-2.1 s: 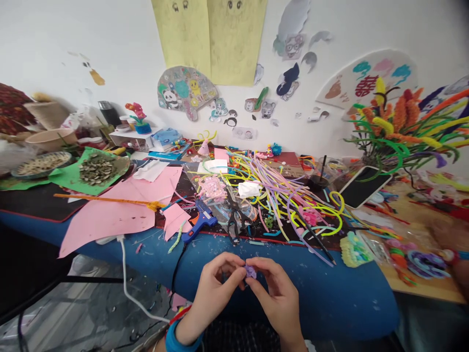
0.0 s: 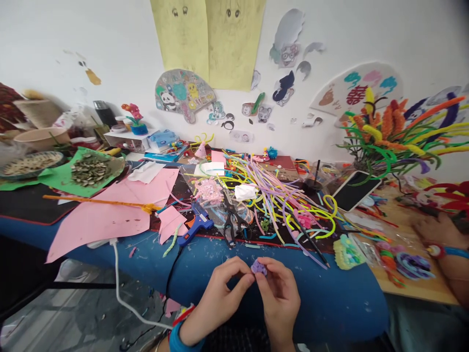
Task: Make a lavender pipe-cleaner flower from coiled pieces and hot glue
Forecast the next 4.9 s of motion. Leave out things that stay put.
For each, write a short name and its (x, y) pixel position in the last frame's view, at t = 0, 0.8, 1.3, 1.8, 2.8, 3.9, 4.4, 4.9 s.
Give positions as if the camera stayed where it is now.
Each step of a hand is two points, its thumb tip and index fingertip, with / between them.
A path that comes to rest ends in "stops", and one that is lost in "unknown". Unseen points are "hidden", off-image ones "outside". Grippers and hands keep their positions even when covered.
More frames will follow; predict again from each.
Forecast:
lavender pipe-cleaner flower: (259, 268) (260, 281) (269, 287) (267, 252) (261, 254) stops
short green pipe cleaner: (265, 225) (265, 225) (265, 225) (265, 225) (265, 225) (265, 225) (260, 232) (256, 241)
left hand: (252, 272)/(250, 286) (256, 280)/(256, 281) (230, 286)/(232, 307) (245, 313)/(230, 322) (257, 285)/(262, 290) (260, 261)/(265, 264) (248, 250)/(259, 250) (232, 247)/(233, 254)
right hand: (261, 274)/(268, 270) (266, 282)/(273, 266) (274, 283)/(277, 266) (273, 256)/(272, 245) (291, 267)/(282, 256) (287, 267)/(276, 261) (274, 229)/(261, 220) (271, 220)/(264, 220)

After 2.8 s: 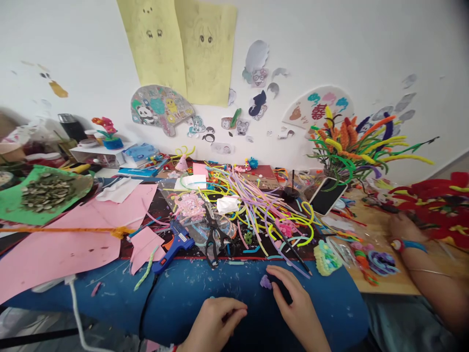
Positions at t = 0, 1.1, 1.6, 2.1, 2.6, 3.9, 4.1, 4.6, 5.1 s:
short green pipe cleaner: (248, 238) (248, 238) (243, 247) (238, 258) (231, 272) (220, 307) (224, 315) (217, 328) (217, 329)
left hand: (241, 309)/(247, 314) (244, 279)/(250, 282) (230, 270)/(242, 268) (212, 270)/(213, 277) (223, 285)/(229, 273) (204, 310)/(207, 306) (206, 310)/(207, 300) (210, 330)/(211, 341) (217, 335)/(217, 335)
right hand: (275, 282)/(265, 271) (271, 283)/(260, 278) (256, 243)/(243, 235) (253, 233)/(246, 233) (233, 277)/(232, 270) (236, 318)/(225, 321) (235, 318)/(228, 306) (220, 329)/(216, 345) (219, 331)/(221, 335)

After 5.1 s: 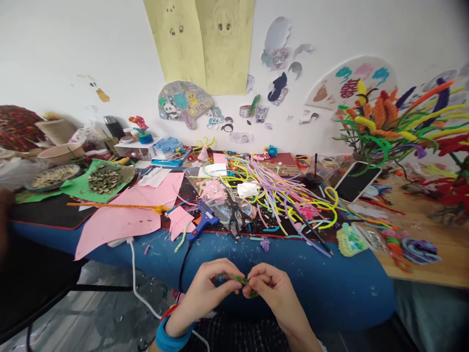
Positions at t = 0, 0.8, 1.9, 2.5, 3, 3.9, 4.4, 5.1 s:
short green pipe cleaner: (243, 282) (239, 296) (248, 287) (257, 280) (260, 282) (255, 271) (260, 257) (265, 238)
left hand: (244, 280)/(244, 283) (230, 292)/(238, 295) (230, 292)/(237, 290) (257, 285)/(259, 290) (252, 283)/(261, 282) (247, 271)/(252, 268) (257, 257)/(259, 257) (262, 235)/(261, 244)
right hand: (246, 278)/(247, 284) (244, 297)/(246, 311) (265, 281)/(256, 282) (258, 281)/(258, 284) (265, 278)/(267, 287) (269, 274)/(262, 272) (270, 259)/(263, 258) (277, 242)/(270, 240)

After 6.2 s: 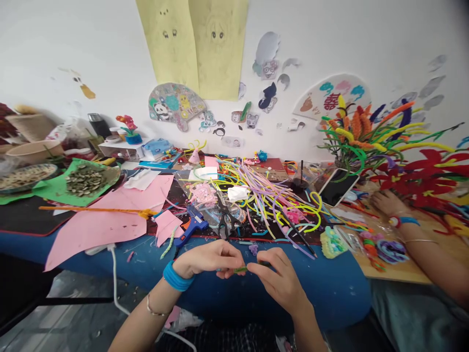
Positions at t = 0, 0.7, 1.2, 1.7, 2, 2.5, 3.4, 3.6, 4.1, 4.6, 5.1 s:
short green pipe cleaner: (241, 269) (245, 259) (240, 254) (238, 257) (237, 262) (246, 256) (252, 263) (252, 268) (257, 302) (247, 295) (244, 295)
left hand: (245, 269)/(242, 279) (248, 258)/(245, 260) (238, 248)/(239, 253) (238, 258)/(236, 257) (237, 261)/(234, 263) (245, 253)/(244, 259) (246, 266)/(250, 266) (245, 269)/(251, 269) (245, 276)/(248, 279) (250, 272)/(246, 277) (248, 272)/(245, 276)
right hand: (259, 265)/(249, 269) (256, 258)/(252, 260) (245, 263)/(241, 259) (248, 263)/(241, 262) (246, 265)/(239, 268) (251, 257)/(247, 262) (257, 260)/(254, 268) (255, 266)/(254, 274) (254, 282)/(249, 292) (254, 282)/(248, 288) (251, 281)/(246, 281)

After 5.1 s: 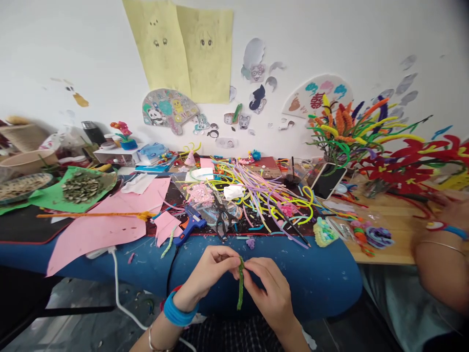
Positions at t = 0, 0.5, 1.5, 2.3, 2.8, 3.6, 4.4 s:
short green pipe cleaner: (241, 282) (238, 289) (238, 261) (239, 265) (240, 263) (244, 269) (243, 268)
left hand: (244, 261)/(241, 266) (243, 268)/(238, 274) (238, 257)/(236, 263) (240, 265)/(238, 275) (238, 276)/(240, 269) (238, 270)/(240, 275) (242, 272)/(242, 279)
right hand: (247, 270)/(242, 269) (248, 271)/(240, 273) (243, 273)/(239, 275) (246, 276)/(237, 279) (246, 278)/(237, 279) (250, 275)/(249, 281) (253, 275)/(248, 273)

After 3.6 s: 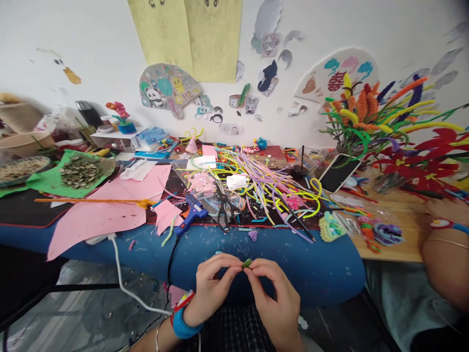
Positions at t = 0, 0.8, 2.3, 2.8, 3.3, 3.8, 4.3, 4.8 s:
left hand: (240, 264)/(243, 269) (245, 267)/(245, 274) (244, 263)/(243, 265) (243, 261)/(244, 257) (247, 261)/(246, 258) (243, 261)/(249, 263) stops
right hand: (253, 271)/(252, 277) (256, 271)/(251, 269) (245, 270)/(246, 269) (244, 266)/(243, 268) (249, 263)/(251, 269) (255, 266)/(251, 261) (255, 259)/(251, 262) (249, 260)/(246, 256)

